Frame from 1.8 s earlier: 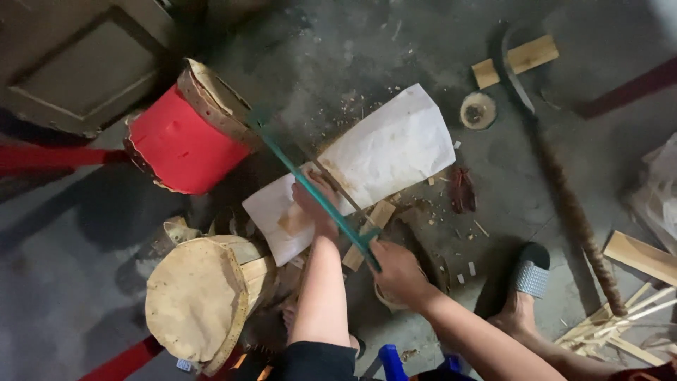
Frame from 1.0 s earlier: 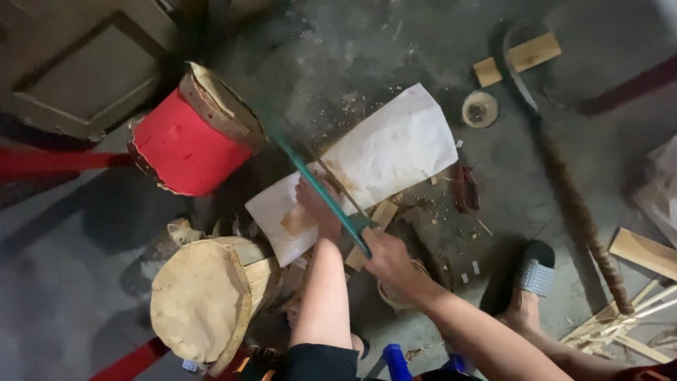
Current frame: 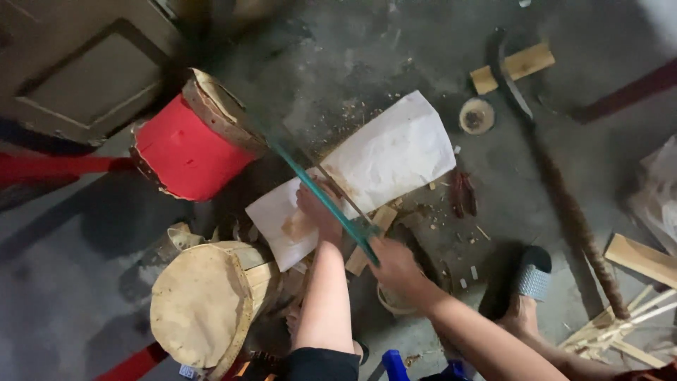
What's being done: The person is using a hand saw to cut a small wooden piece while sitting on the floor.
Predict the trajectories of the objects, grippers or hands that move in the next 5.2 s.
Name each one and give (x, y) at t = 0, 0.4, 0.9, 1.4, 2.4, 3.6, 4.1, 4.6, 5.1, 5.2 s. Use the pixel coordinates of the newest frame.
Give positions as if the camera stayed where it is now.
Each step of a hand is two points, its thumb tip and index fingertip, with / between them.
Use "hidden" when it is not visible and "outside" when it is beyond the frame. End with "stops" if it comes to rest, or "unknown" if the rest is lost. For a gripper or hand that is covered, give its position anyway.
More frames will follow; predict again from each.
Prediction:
green-framed hacksaw: (317, 190) (307, 180) (317, 189) (324, 196) (331, 203) (330, 196) (337, 210) (310, 178) (300, 168) (301, 171)
right hand: (367, 258)/(374, 256) (359, 248)/(365, 246) (370, 258)/(374, 250) (377, 268)/(382, 259) (380, 270)/(387, 269) (376, 266)/(384, 260) (382, 281)/(395, 281) (352, 244)/(357, 238) (346, 236)/(353, 231) (345, 237)/(351, 230)

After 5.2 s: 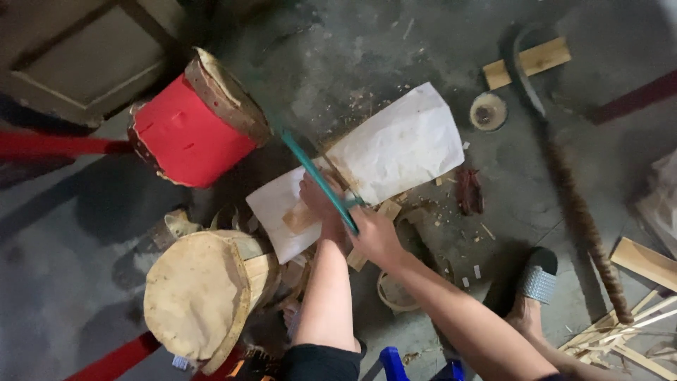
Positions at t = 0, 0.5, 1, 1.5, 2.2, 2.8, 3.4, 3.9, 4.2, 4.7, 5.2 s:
green-framed hacksaw: (307, 163) (318, 176) (347, 203) (349, 190) (323, 183) (322, 177) (320, 173) (334, 208) (350, 216) (331, 190) (330, 182)
left hand: (327, 177)/(320, 175) (325, 177)/(321, 172) (326, 178)/(320, 176) (328, 177)/(328, 173) (321, 176)/(317, 180) (313, 182)/(317, 186) (315, 180)/(317, 186) (315, 183)/(309, 181) (315, 187)/(311, 177) (315, 183)/(317, 189) (321, 183)/(321, 190)
right hand: (349, 233)/(355, 227) (365, 247)/(373, 242) (396, 279)/(402, 277) (368, 249)/(375, 244) (367, 259)/(374, 252) (366, 252)/(373, 248) (367, 251)/(371, 241) (386, 285)/(396, 284) (396, 294)/(401, 285) (374, 264)/(382, 260) (369, 250)/(376, 247)

